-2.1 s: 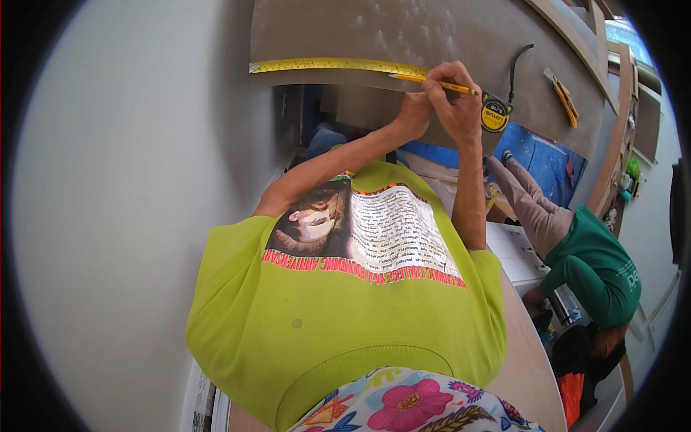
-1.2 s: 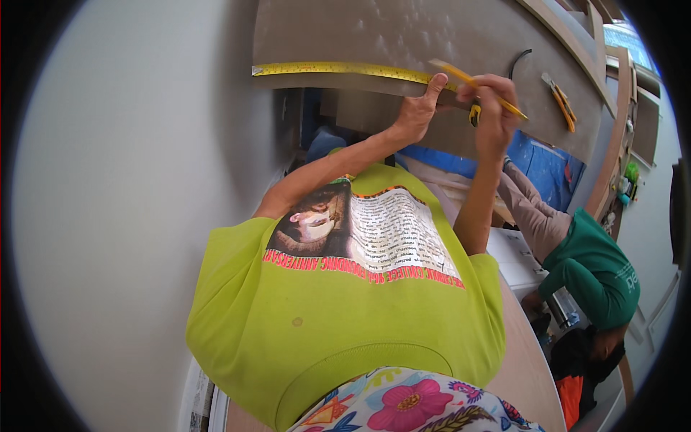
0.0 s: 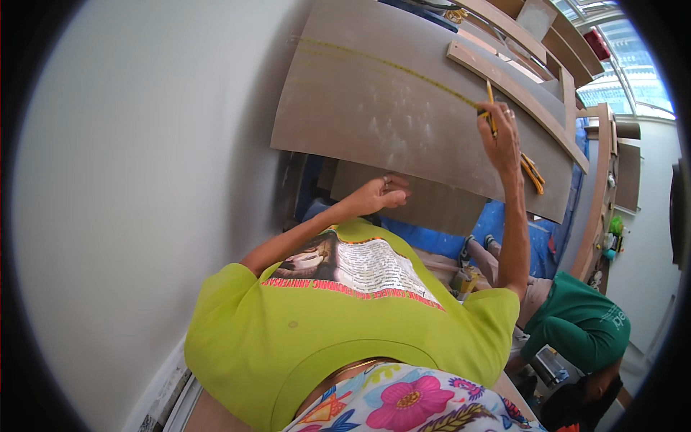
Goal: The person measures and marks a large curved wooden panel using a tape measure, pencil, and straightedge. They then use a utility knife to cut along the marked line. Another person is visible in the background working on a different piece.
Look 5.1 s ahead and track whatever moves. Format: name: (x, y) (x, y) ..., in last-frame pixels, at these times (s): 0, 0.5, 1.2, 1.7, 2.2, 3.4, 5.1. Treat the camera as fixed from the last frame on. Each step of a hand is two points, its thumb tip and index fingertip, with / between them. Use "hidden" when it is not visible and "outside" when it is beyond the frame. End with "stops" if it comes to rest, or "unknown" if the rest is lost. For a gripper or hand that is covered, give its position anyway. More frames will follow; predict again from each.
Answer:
yellow and black tape measure: (487, 117) (482, 44) (468, 47) (468, 53) (470, 55) (472, 61) (485, 74)
yellow pencil: (491, 108) (485, 45) (474, 44) (467, 42) (471, 41) (488, 44) hidden
left hand: (404, 195)/(407, 190) (368, 25)/(356, 9) (348, 19)/(342, 11) (399, 13)/(397, 14) (392, 16)/(398, 10) (402, 25)/(404, 18) (406, 35)/(408, 25)
right hand: (483, 120)/(483, 106) (477, 45)/(475, 39) (461, 51)/(460, 42) (459, 56)/(459, 44) (461, 55)/(462, 40) (477, 46)/(482, 37) unknown

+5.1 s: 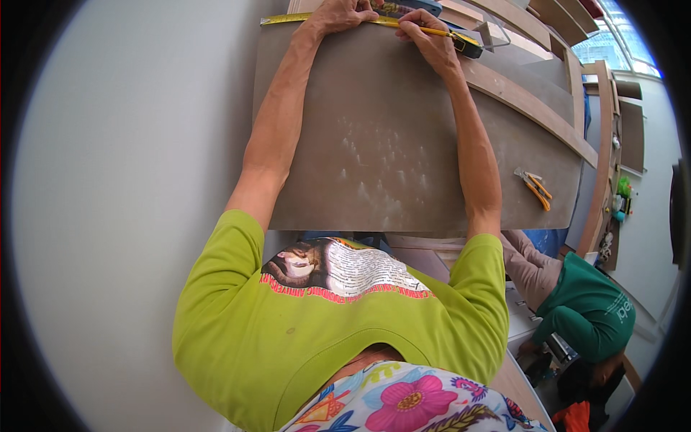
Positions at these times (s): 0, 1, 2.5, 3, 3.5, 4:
yellow and black tape measure: (468, 45) (468, 47) (453, 11) (478, 102) (402, 141) (376, 134)
yellow pencil: hidden (428, 31) (450, 13) (499, 131) (491, 169) (385, 114)
left hand: (375, 15)/(375, 4) (376, 17)/(376, 5) outside (449, 99)/(459, 94) (404, 132)/(413, 120) (377, 125)/(381, 94)

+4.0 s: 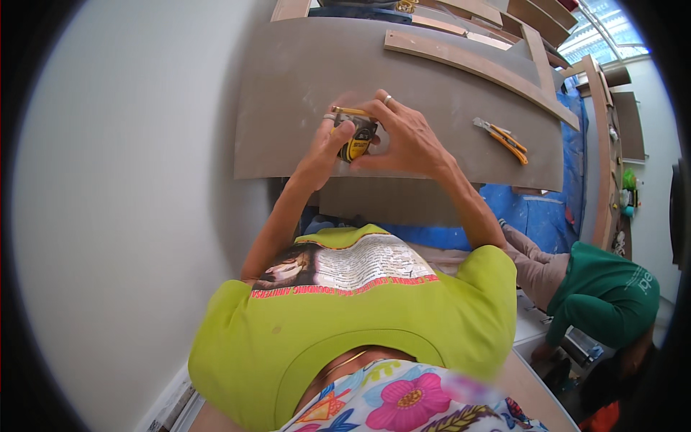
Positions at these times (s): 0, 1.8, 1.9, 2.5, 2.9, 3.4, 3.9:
yellow and black tape measure: (357, 139) (484, 200) (484, 198) (464, 197) (473, 200) stops
orange utility knives: (504, 139) (504, 139) (504, 139) (504, 139) (504, 139) (502, 96) (524, 230)
left hand: (345, 118)/(355, 98) (277, 179)/(276, 174) (273, 181)/(272, 176) (246, 198)/(246, 194) (264, 188)/(265, 184) (305, 189)/(306, 177) (285, 185)/(287, 178)
right hand: (357, 164)/(361, 114) (485, 194)/(484, 206) (485, 194)/(487, 207) (464, 191)/(473, 198) (538, 207)/(535, 204) (489, 102)/(498, 84) (508, 236)/(510, 237)

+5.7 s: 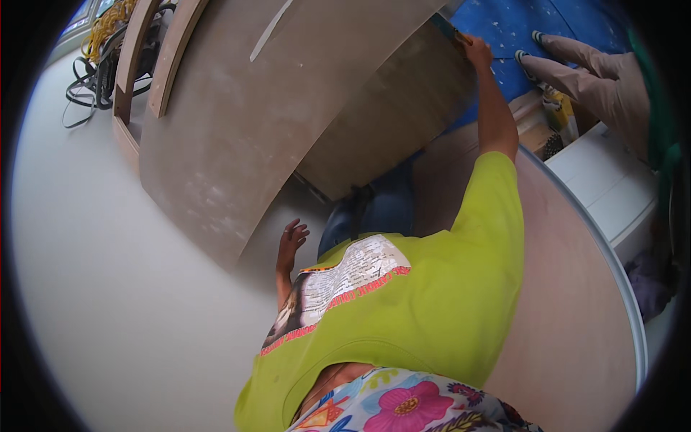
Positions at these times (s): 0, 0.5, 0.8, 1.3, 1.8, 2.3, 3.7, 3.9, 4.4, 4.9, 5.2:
yellow pencil: hidden hidden outside outside (295, 27) (328, 79) (260, 200) (251, 202) (307, 213) (309, 218) (310, 224)
orange utility knives: (459, 37) (436, 56) hidden hidden hidden hidden hidden hidden hidden hidden hidden
long wooden straightedge strip: (186, 24) (186, 24) (186, 24) outside (231, 40) (287, 49) (276, 140) (262, 143) (260, 155) (266, 163) (275, 167)
left hand: (299, 228)/(298, 221) (298, 207)/(299, 192) (279, 205)/(282, 179) (264, 202)/(270, 184) (171, 139)/(172, 129) (159, 72)/(164, 73) (161, 107)/(151, 106) (161, 116)/(153, 112) (162, 128)/(156, 124) stops
right hand: (460, 40)/(463, 34) outside outside outside (279, 66)/(296, 21) (298, 96)/(330, 68) (266, 205)/(244, 163) (258, 205)/(238, 164) (302, 237)/(302, 200) (305, 236)/(315, 225) (304, 240)/(309, 229)

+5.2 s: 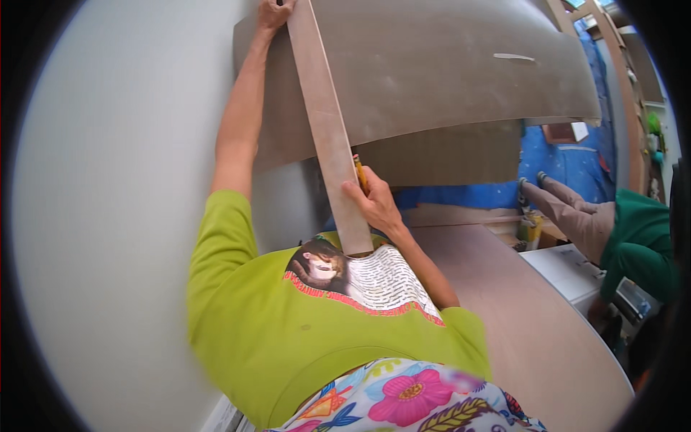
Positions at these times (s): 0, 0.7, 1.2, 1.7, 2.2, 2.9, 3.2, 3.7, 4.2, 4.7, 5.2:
long wooden straightedge strip: (325, 117) (314, 120) (314, 125) (315, 135) (316, 137) (314, 133) (317, 128) (321, 138) (321, 133) stops
left hand: outside outside outside outside outside outside outside outside outside outside (281, 1)/outside

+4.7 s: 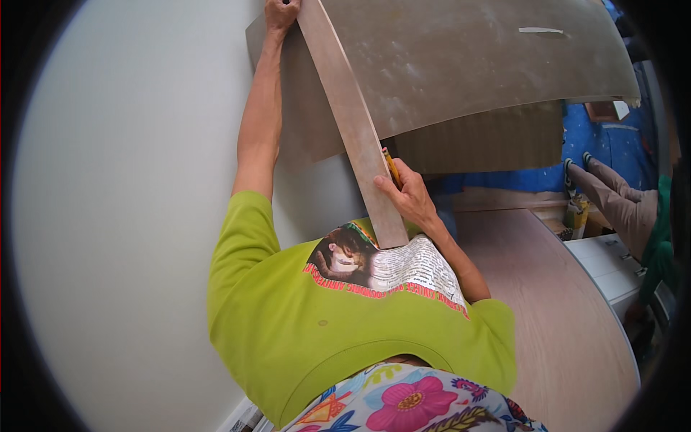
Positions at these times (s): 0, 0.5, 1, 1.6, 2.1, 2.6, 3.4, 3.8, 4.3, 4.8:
yellow pencil: (393, 168) (394, 171) (395, 168) (432, 30) hidden hidden hidden (385, 66) (410, 145) (435, 138)
long wooden straightedge strip: (350, 113) (350, 118) (357, 125) (366, 115) (370, 108) (369, 107) (368, 110) (371, 114) (373, 120) (376, 125)
left hand: outside outside outside (327, 11)/outside (332, 22)/outside stops
right hand: (378, 181)/(381, 168) (378, 183)/(381, 172) (379, 180)/(388, 175) (422, 35)/(420, 40) outside outside outside (376, 67)/(374, 62) (407, 145)/(402, 137) (428, 136)/(421, 128)

